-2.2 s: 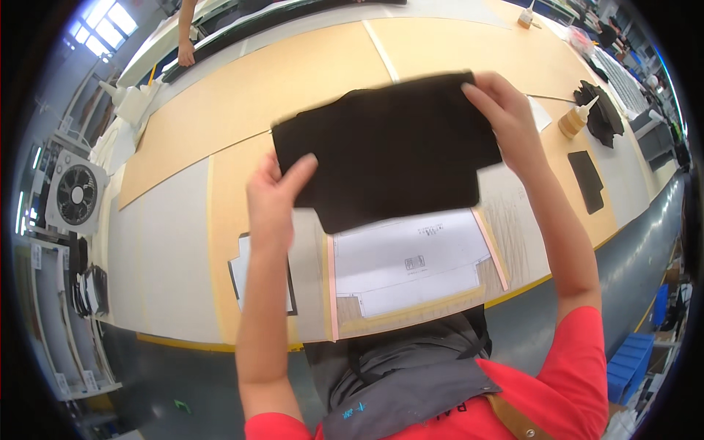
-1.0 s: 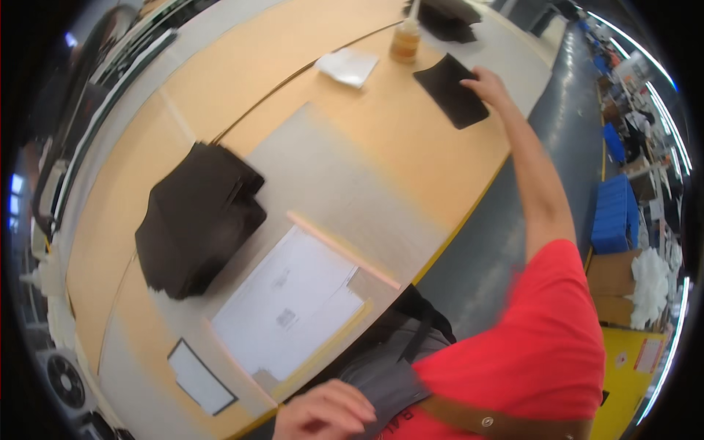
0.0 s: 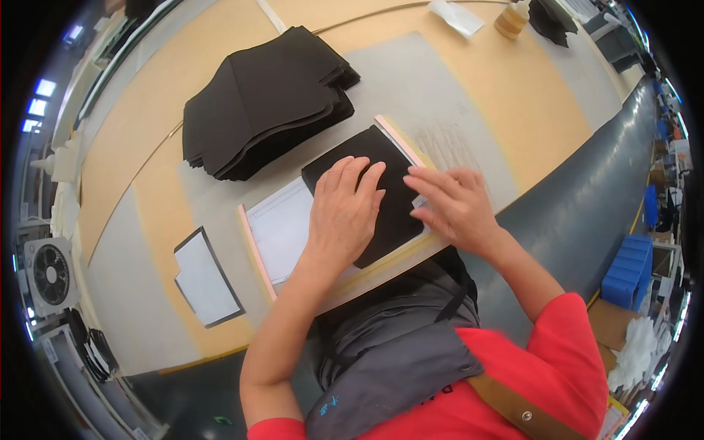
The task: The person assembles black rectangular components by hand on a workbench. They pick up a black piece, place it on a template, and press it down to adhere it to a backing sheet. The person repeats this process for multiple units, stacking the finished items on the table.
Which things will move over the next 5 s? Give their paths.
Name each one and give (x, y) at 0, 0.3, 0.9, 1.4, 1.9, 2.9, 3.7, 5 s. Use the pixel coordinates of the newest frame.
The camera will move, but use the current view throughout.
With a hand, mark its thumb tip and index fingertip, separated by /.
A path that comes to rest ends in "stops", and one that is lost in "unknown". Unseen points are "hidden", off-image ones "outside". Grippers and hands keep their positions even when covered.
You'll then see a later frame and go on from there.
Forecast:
black notched piece: (368, 192) (367, 192) (373, 188) (374, 191) (373, 192) (373, 188) (372, 193) (365, 177)
left hand: (376, 192)/(380, 164) (385, 193)/(392, 166) (385, 192)/(393, 163) (388, 194)/(397, 166) (389, 195)/(397, 166) (386, 193)/(396, 162) (390, 183)/(393, 152) (175, 280)/(170, 276)
right hand: (418, 214)/(411, 182) (423, 220)/(419, 192) (449, 205)/(444, 188) (446, 204)/(442, 188) (430, 216)/(425, 195) (435, 210)/(431, 191) (431, 216)/(425, 197) (401, 215)/(379, 199)

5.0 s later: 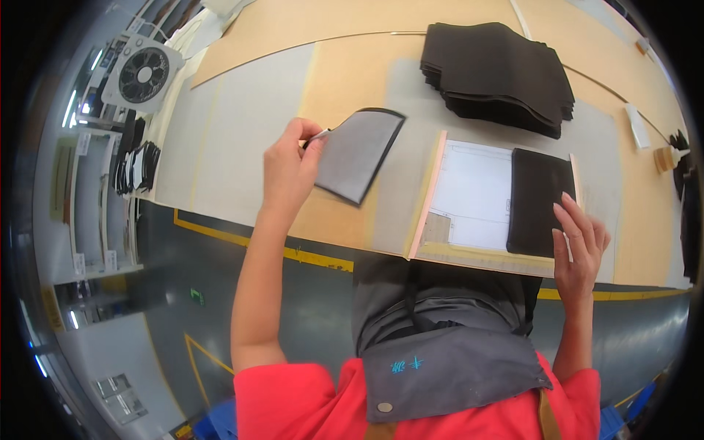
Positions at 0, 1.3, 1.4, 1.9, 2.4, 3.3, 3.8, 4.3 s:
black piece with white backing: (356, 154) (515, 222) (518, 218) (512, 191) (443, 171) (468, 186) stops
left hand: (321, 142)/(317, 136) (476, 235)/(495, 207) (475, 224)/(490, 196) (494, 213)/(494, 206) (435, 180)/(429, 173) (460, 187)/(456, 184) stops
right hand: (559, 231)/(559, 209) (523, 237)/(534, 219) (522, 239)/(536, 218) (529, 216)/(545, 199) (527, 273)/(535, 228) (522, 275)/(531, 229) unknown

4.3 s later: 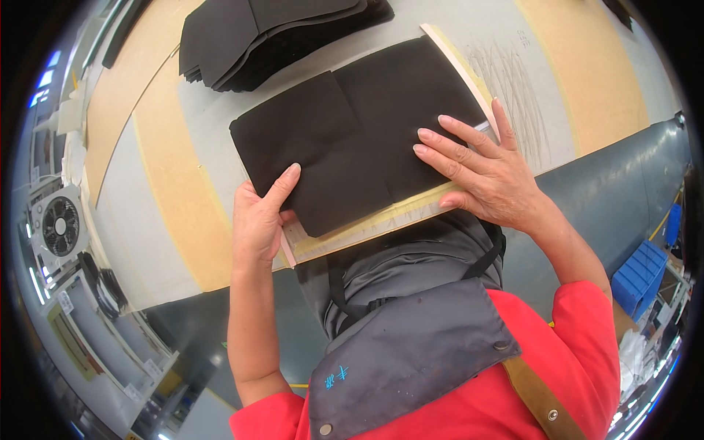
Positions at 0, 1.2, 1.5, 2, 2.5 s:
left hand: (294, 165)/(295, 160) (297, 164)/(297, 160) (300, 161)/(300, 160) (308, 162)/(305, 160) (292, 172)/(277, 163)

